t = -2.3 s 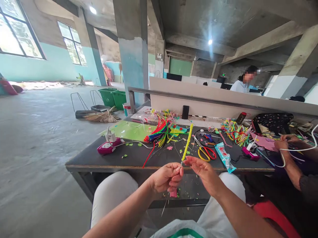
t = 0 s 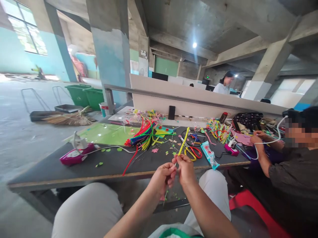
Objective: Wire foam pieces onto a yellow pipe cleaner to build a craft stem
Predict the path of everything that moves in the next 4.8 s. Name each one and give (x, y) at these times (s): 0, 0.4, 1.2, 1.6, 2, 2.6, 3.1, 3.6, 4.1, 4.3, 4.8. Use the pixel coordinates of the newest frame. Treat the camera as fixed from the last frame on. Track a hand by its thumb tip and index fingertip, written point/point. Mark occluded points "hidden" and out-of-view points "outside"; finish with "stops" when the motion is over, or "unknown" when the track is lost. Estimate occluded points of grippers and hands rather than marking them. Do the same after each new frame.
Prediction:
yellow pipe cleaner stem with thin wire loops: (184, 141) (187, 140) (187, 142) (185, 142) (185, 142) (177, 147) (177, 146) (167, 146) (169, 143) (168, 141) (167, 150)
left hand: (176, 169)/(174, 172) (170, 167)/(177, 170) (176, 175)/(177, 177) (177, 177)/(179, 179) (179, 169)/(181, 168) (172, 159)/(172, 159) (173, 161)/(172, 162) (169, 156)/(171, 157) (172, 159)/(170, 162) (171, 156)/(169, 158) (171, 163)/(168, 167)
right hand: (177, 157)/(176, 158) (180, 153)/(179, 153) (180, 154)/(179, 154) (179, 156)/(177, 156) (180, 157)/(178, 157) (174, 164)/(171, 164) (177, 161)/(173, 165) (170, 169)/(169, 165) (170, 164)/(169, 165) (169, 161)/(168, 160) (168, 165)/(167, 168)

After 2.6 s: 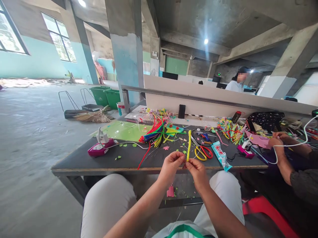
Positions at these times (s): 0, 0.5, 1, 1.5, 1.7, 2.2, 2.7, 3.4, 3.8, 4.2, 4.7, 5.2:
yellow pipe cleaner stem with thin wire loops: (189, 145) (189, 145) (180, 144) (181, 141) (181, 139) (179, 148) (174, 152) (173, 151) (175, 152) (180, 152) (180, 153) (178, 155)
left hand: (185, 157)/(185, 157) (186, 159)/(185, 160) (182, 154)/(183, 155) (185, 157)/(183, 160) (184, 154)/(181, 156) (183, 160)/(180, 164) (180, 164)/(177, 170) (178, 164)/(177, 168) (172, 159)/(172, 162) (172, 160)/(172, 161) (172, 160)/(173, 161) (167, 158)/(167, 155)
right hand: (187, 162)/(184, 162) (189, 160)/(185, 163) (183, 166)/(182, 163) (182, 162)/(181, 163) (181, 159)/(181, 157) (180, 163)/(179, 166) (179, 169)/(177, 172) (177, 170)/(175, 172) (179, 167)/(177, 168) (181, 166)/(179, 170) stops

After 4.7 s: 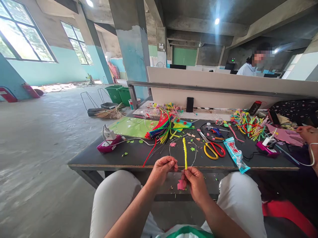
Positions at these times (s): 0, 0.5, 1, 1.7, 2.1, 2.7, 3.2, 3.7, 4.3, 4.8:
yellow pipe cleaner stem with thin wire loops: (185, 153) (183, 155) (182, 155) (179, 159) (184, 154) (186, 153) (181, 137) (184, 148) (186, 150) (186, 150)
left hand: (175, 162)/(176, 162) (170, 158)/(170, 155) (164, 151)/(169, 154) (162, 154)/(163, 154) (165, 151)/(170, 150) (188, 169)/(189, 168) (179, 153)/(179, 156) (179, 166)/(180, 165) (183, 165)/(181, 170) (183, 165)/(180, 171)
right hand: (186, 169)/(183, 173) (185, 170)/(183, 174) (185, 171)/(182, 175) (182, 173)/(180, 178) (185, 170)/(183, 174) (187, 168)/(182, 169) (195, 153)/(191, 151) (193, 156)/(190, 157) (195, 159)/(192, 159) (201, 154)/(198, 152)

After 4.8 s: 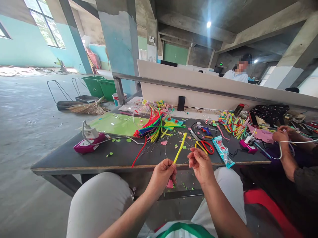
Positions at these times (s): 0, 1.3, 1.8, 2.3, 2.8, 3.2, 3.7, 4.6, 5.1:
yellow pipe cleaner stem with thin wire loops: (180, 148) (186, 155) (188, 154) (185, 154) (185, 154) (182, 153) (175, 147) (176, 147) (139, 146)
left hand: (177, 164)/(174, 169) (181, 168)/(180, 174) (178, 166)/(182, 169) (179, 166)/(180, 173) (183, 170)/(179, 176) (180, 168)/(177, 174) (175, 165)/(175, 169) (175, 164)/(175, 168) (151, 159)/(147, 173)
right hand: (195, 152)/(192, 150) (193, 139)/(192, 140) (194, 137)/(193, 139) (190, 137)/(191, 140) (186, 136)/(186, 140) (182, 133)/(182, 134) (184, 157)/(180, 157) (187, 157)/(185, 153) (172, 162)/(168, 157)

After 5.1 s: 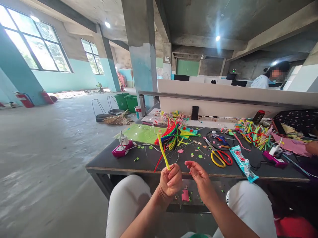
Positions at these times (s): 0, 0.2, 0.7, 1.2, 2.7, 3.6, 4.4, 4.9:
yellow pipe cleaner stem with thin wire loops: (163, 152) (163, 152) (186, 148) (200, 152) (197, 154) (194, 156) (203, 162) (206, 164)
left hand: (173, 164)/(170, 177) (173, 162)/(170, 176) (187, 165)/(187, 166) (195, 171)/(196, 170) (194, 171)/(196, 170) (198, 174)/(198, 172) (203, 179)/(200, 183) (206, 180)/(202, 185)
right hand: (192, 168)/(188, 163) (190, 169)/(186, 165) (191, 170)/(190, 161) (199, 166)/(197, 165) (198, 171)/(195, 172) (202, 169)/(201, 170) (213, 153)/(212, 146) (213, 150)/(203, 146)

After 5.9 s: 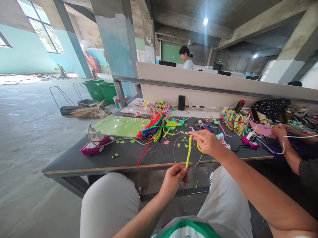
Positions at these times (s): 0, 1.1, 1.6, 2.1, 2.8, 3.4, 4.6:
yellow pipe cleaner stem with thin wire loops: (189, 152) (188, 152) (188, 152) (187, 151) (174, 144) (179, 145) (181, 150)
left hand: (188, 168)/(187, 173) (188, 168)/(187, 174) (187, 168)/(186, 173) (186, 167)/(186, 172) (176, 161)/(177, 160) (177, 162)/(176, 163) (181, 166)/(180, 166)
right hand: (196, 138)/(187, 133) (192, 137)/(187, 135) (193, 137)/(188, 135) (193, 136)/(190, 136) (176, 166)/(175, 167) (180, 164)/(178, 165) (184, 167)/(182, 169)

